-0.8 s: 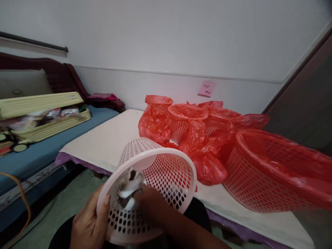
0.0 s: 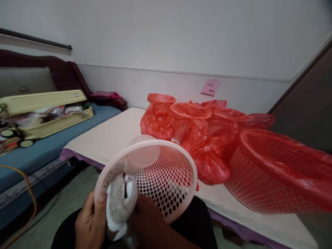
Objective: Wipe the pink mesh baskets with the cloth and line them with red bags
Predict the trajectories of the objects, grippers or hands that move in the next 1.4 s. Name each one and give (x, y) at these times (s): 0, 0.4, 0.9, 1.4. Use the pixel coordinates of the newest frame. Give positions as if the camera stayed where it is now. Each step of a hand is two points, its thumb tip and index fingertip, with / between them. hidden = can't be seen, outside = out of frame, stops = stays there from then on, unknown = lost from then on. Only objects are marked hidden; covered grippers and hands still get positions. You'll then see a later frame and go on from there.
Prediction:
pale pink mesh basket: (146, 184) (152, 184) (148, 183) (145, 176)
brown and white striped cloth: (143, 179) (147, 175) (132, 202) (127, 196)
left hand: (104, 192)/(107, 190) (111, 192)/(113, 184) (105, 183)/(108, 179) (107, 191)/(108, 187)

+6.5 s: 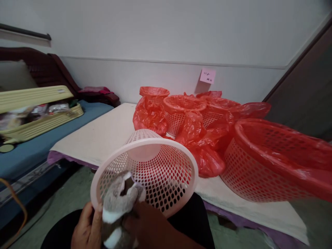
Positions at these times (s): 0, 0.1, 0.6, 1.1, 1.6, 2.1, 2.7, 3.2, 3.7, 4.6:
pale pink mesh basket: (145, 178) (145, 179) (140, 178) (144, 180) (148, 183) (144, 180) (138, 176) (143, 183) (138, 182) (147, 179)
brown and white striped cloth: (121, 207) (126, 207) (130, 201) (119, 202) (138, 181) (140, 203) (127, 203) (140, 181) (123, 211) (141, 183)
left hand: (103, 204)/(103, 199) (102, 203)/(103, 199) (93, 193)/(95, 193) (100, 211)/(101, 212) (101, 206)/(104, 209) (97, 197)/(100, 197) (94, 197)/(98, 194) (98, 205)/(103, 203) (90, 197)/(95, 196) (105, 205)/(110, 200)
right hand: (129, 227)/(128, 219) (138, 224)/(137, 218) (140, 216)/(138, 208) (125, 214)/(126, 206) (144, 200)/(142, 199) (150, 221)/(149, 214) (137, 219)/(133, 213) (150, 189)/(150, 189) (131, 238)/(131, 222) (153, 191)/(153, 193)

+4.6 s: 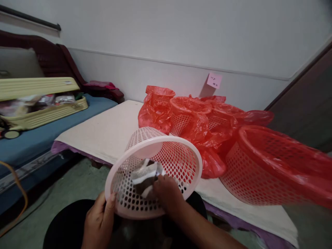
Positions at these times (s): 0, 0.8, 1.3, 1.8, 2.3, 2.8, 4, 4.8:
pale pink mesh basket: (154, 174) (145, 171) (154, 175) (147, 176) (148, 175) (150, 178) stops
brown and white striped cloth: (146, 178) (137, 191) (142, 178) (133, 190) (149, 169) (136, 198) (130, 191) (138, 196)
left hand: (115, 194)/(118, 191) (107, 189)/(109, 186) (119, 200)/(122, 196) (104, 190)/(107, 188) (105, 190)/(109, 187) (104, 187)/(108, 185) (113, 195)/(115, 196) (112, 185)/(114, 188)
right hand: (157, 186)/(157, 188) (143, 209)/(141, 200) (150, 186)/(150, 187) (137, 216)/(133, 209) (160, 178)/(160, 179) (151, 207)/(150, 208) (133, 203)/(131, 198) (151, 217)/(149, 214)

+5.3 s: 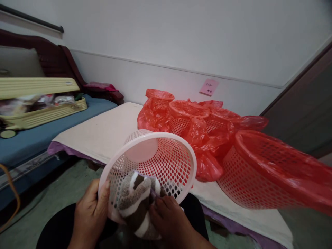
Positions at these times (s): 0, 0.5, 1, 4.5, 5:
pale pink mesh basket: (148, 176) (141, 177) (146, 167) hidden hidden
brown and white striped cloth: (137, 203) (128, 205) (128, 195) hidden hidden
left hand: (108, 182)/(108, 190) (99, 184)/(100, 190) (110, 193)/(112, 192) unknown
right hand: (152, 214)/(150, 208) (140, 221)/(138, 210) (136, 212)/(133, 204) unknown

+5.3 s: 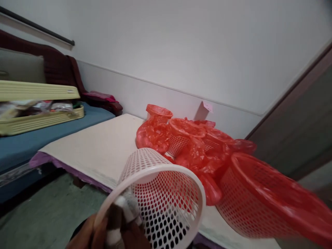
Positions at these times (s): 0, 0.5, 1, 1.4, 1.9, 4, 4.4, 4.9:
pale pink mesh basket: hidden (152, 204) (156, 200) (155, 196) (155, 193) (154, 198) stops
brown and white striped cloth: hidden (133, 229) (136, 225) (140, 222) (132, 217) hidden (162, 203) (147, 220)

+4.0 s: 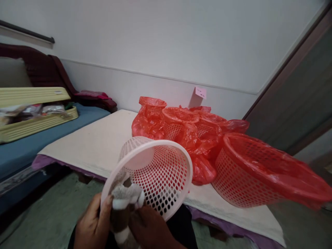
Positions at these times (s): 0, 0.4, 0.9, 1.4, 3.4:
pale pink mesh basket: (147, 182) (146, 184) (145, 182) (143, 176) (148, 190)
brown and white striped cloth: hidden (157, 186) (143, 202) (134, 204) (165, 175)
left hand: (110, 197)/(111, 199) (109, 186)/(112, 188) (111, 175)/(112, 180) (107, 185)/(106, 197) (106, 196)/(107, 198)

